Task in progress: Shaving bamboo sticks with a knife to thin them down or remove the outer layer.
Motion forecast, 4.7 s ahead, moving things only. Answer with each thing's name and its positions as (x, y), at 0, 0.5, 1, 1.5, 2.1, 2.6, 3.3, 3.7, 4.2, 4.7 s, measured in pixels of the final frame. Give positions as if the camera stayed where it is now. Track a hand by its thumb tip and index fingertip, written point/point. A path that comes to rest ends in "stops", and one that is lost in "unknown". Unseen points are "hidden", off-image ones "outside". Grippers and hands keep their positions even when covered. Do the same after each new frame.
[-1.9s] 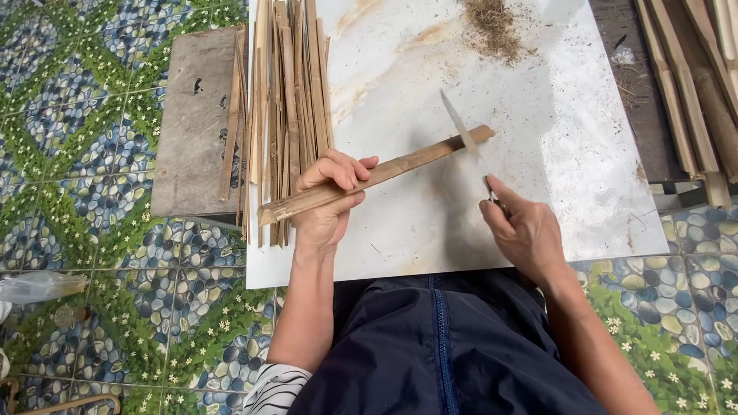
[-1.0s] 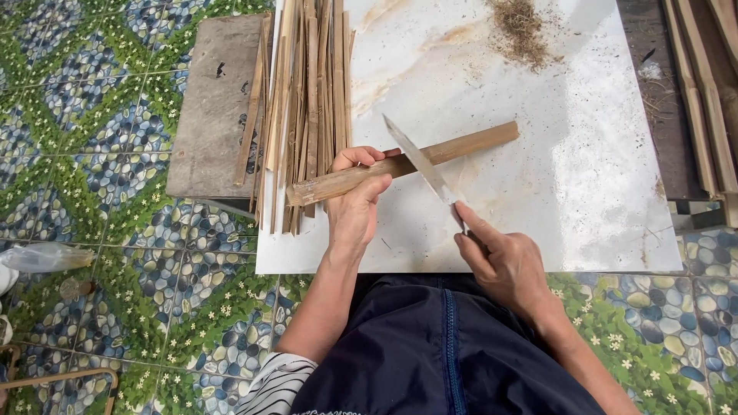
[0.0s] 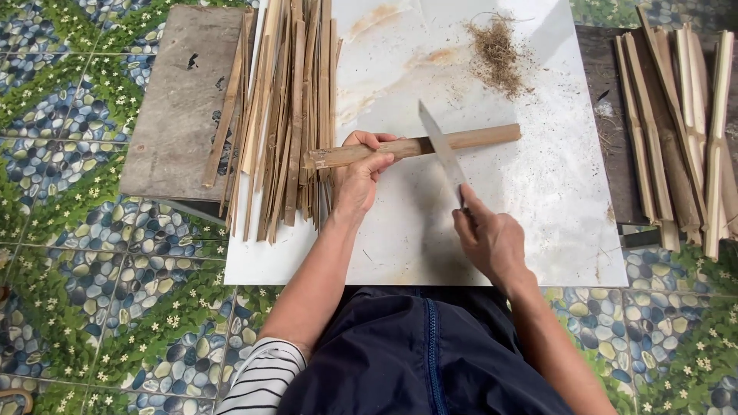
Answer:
wide bamboo strip: (413, 146) (391, 160) (395, 173) (413, 175) (410, 180) (396, 181) stops
steel knife: (453, 168) (456, 172) (490, 185) (450, 192) (502, 182) (451, 197) (449, 204) (444, 203) (497, 194) (439, 197)
left hand: (394, 156)/(374, 147) (371, 168)/(353, 159) (383, 181)/(363, 172) (400, 187)/(374, 181) (399, 195)/(377, 195) (379, 194)/(362, 186) (378, 194)/(358, 188) (375, 184)/(349, 180) (371, 182)/(345, 177) (379, 185)/(354, 180)
right hand: (460, 208)/(464, 189) (466, 217)/(469, 194) (496, 220)/(497, 204) (467, 245)/(466, 217) (501, 225)/(501, 203) (466, 252)/(464, 225) (465, 255)/(463, 231) (456, 253)/(457, 225) (494, 234)/(498, 216) (451, 244)/(449, 220)

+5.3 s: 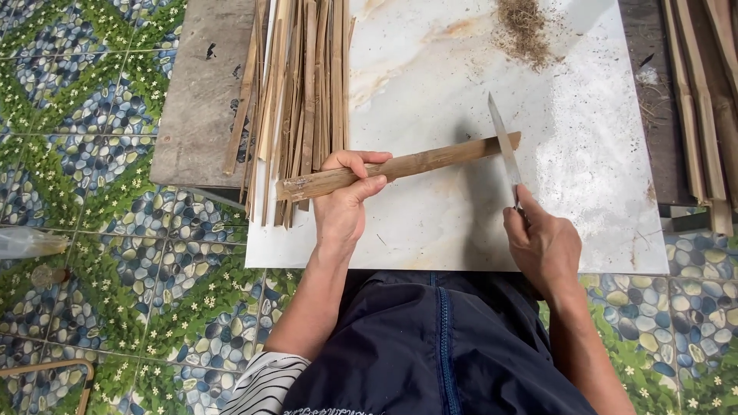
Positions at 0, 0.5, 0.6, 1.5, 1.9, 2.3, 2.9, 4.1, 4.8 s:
wide bamboo strip: (400, 167) (405, 177) (401, 178) (382, 178) (384, 175) (390, 170) (390, 166) (436, 154) (487, 172)
steel knife: (511, 166) (466, 185) (485, 179) (497, 174) (480, 182) (449, 195) (511, 184) (490, 125) (539, 135)
left hand: (389, 178)/(361, 179) (387, 194)/(370, 190) (385, 194)/(366, 191) (368, 191)/(348, 186) (369, 182)/(341, 181) (371, 174)/(343, 172) (366, 171)/(338, 171) (450, 144)/(447, 87) (434, 273)/(457, 200)
right hand: (519, 208)/(518, 192) (485, 244)/(484, 215) (497, 231)/(496, 208) (504, 221)/(505, 200) (479, 229)/(487, 203) (471, 241)/(473, 218) (511, 227)/(516, 210) (461, 190)/(509, 118) (492, 165)/(513, 135)

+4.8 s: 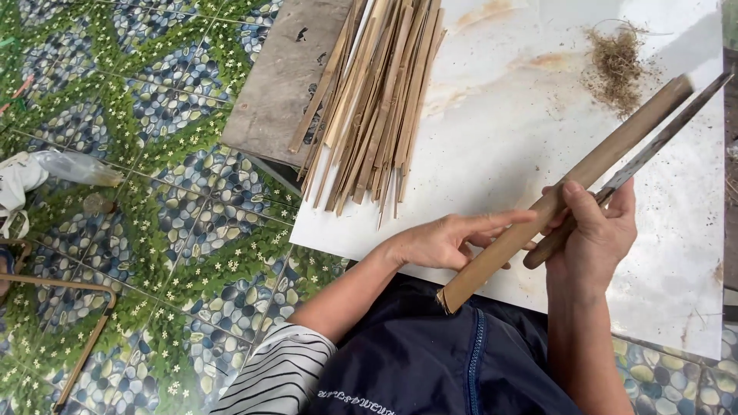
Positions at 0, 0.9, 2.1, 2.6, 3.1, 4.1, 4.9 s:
wide bamboo strip: (565, 194) (478, 178) (479, 178) (484, 178) (483, 180) (483, 177) (491, 177)
steel knife: (632, 168) (490, 195) (539, 195) (479, 201) (538, 194) (501, 196) (509, 195)
left hand: (479, 281)/(527, 214) (417, 165)/(421, 185) (429, 169)/(439, 172) (435, 172)/(440, 178) (439, 176)/(441, 181) (443, 176)/(440, 175) (451, 185)/(438, 174)
right hand: (573, 187)/(600, 164) (501, 254)/(506, 223) (536, 246)/(548, 221) (494, 265)/(496, 228) (536, 243)/(541, 222) (510, 251)/(513, 221) (513, 252)/(517, 219)

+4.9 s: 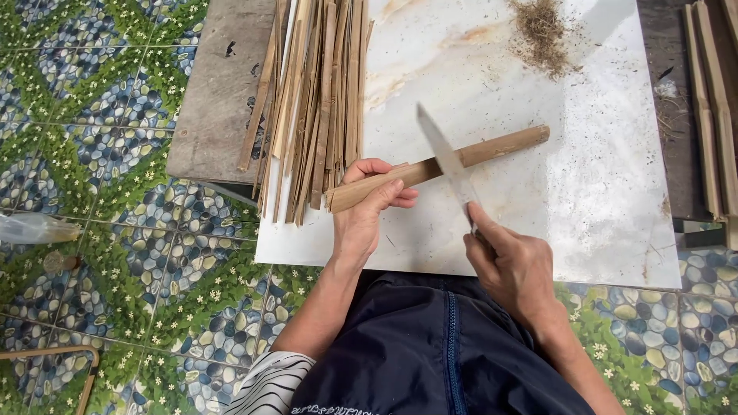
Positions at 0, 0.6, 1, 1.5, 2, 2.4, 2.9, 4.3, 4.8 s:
wide bamboo strip: (438, 166) (444, 163) (446, 163) (446, 162) (446, 162) (446, 164) (445, 163) (355, 132) (369, 138)
steel knife: (459, 181) (489, 175) (485, 173) (446, 190) (461, 177) (458, 185) (445, 190) (456, 237) (655, 239)
left hand: (400, 181)/(388, 173) (405, 184)/(389, 175) (407, 185)/(392, 176) (408, 185)/(393, 174) (407, 189)/(392, 175) (409, 190)/(395, 178) (409, 189)/(395, 178) (311, 158)/(289, 147) (323, 157)/(303, 147)
right hand: (474, 236)/(472, 203) (498, 218)/(497, 196) (496, 222)/(495, 196) (466, 242)/(459, 210) (486, 229)/(480, 200) (476, 237)/(472, 206) (468, 242)/(462, 212) (485, 250)/(462, 243) (643, 268)/(659, 233)

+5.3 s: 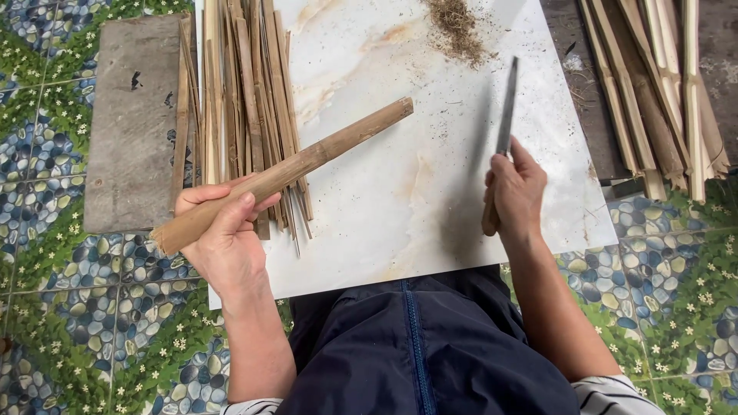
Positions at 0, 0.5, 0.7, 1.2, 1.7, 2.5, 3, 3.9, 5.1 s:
wide bamboo strip: (291, 169) (289, 168) (278, 171) (265, 175) (301, 172) (388, 166) (401, 156) stops
steel knife: (504, 135) (479, 137) (514, 204) (486, 99) (494, 83) (421, 194) (437, 180) (415, 196) (430, 178)
left hand: (249, 195)/(220, 195) (245, 194)/(219, 196) (227, 196)/(203, 192) (208, 203)/(187, 200) (248, 197)/(227, 194) (335, 187)/(332, 187) (362, 198)/(346, 188) (363, 198)/(344, 193) (369, 197)/(351, 194)
right hand: (498, 162)/(503, 136) (489, 170)/(481, 146) (555, 222)/(534, 205) (515, 110)/(501, 102) (518, 107)/(509, 96) (442, 235)/(435, 208) (458, 217)/(452, 194) (436, 233)/(429, 210) (450, 211)/(444, 190)

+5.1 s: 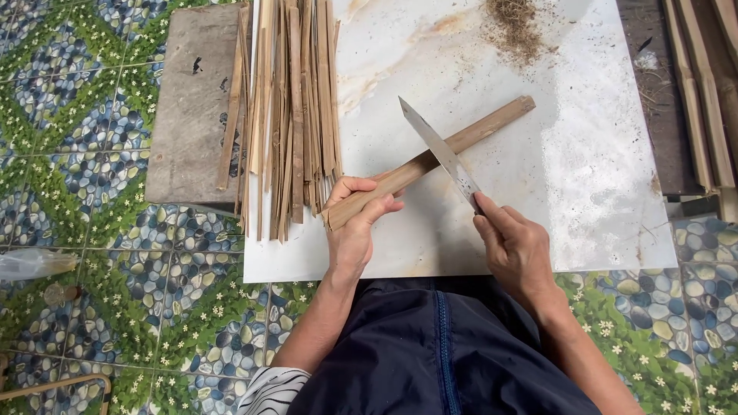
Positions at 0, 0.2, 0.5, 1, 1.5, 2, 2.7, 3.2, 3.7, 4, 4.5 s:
wide bamboo strip: (431, 158) (428, 160) (429, 160) (429, 162) (425, 163) (417, 166) (410, 166) stops
steel knife: (461, 179) (423, 200) (434, 191) (464, 172) (475, 170) (482, 168) (484, 160) (513, 151) (457, 179) (466, 168) (466, 170)
left hand: (395, 194)/(377, 190) (393, 196)/(375, 190) (390, 196)/(376, 188) (390, 198)/(376, 190) (385, 197)/(373, 191) (376, 198)/(361, 195) (370, 196)/(348, 195) (377, 194)/(349, 192) (371, 190)/(361, 192) (368, 186)/(367, 178) (366, 185)/(368, 177)
right hand: (480, 215)/(475, 192) (445, 239)/(438, 213) (455, 231)/(450, 206) (485, 210)/(480, 192) (497, 210)/(492, 190) (498, 204)/(496, 189) (504, 196)/(499, 180) (532, 184)/(526, 173) (479, 217)/(472, 192) (485, 207)/(479, 182) (485, 212)/(482, 188)

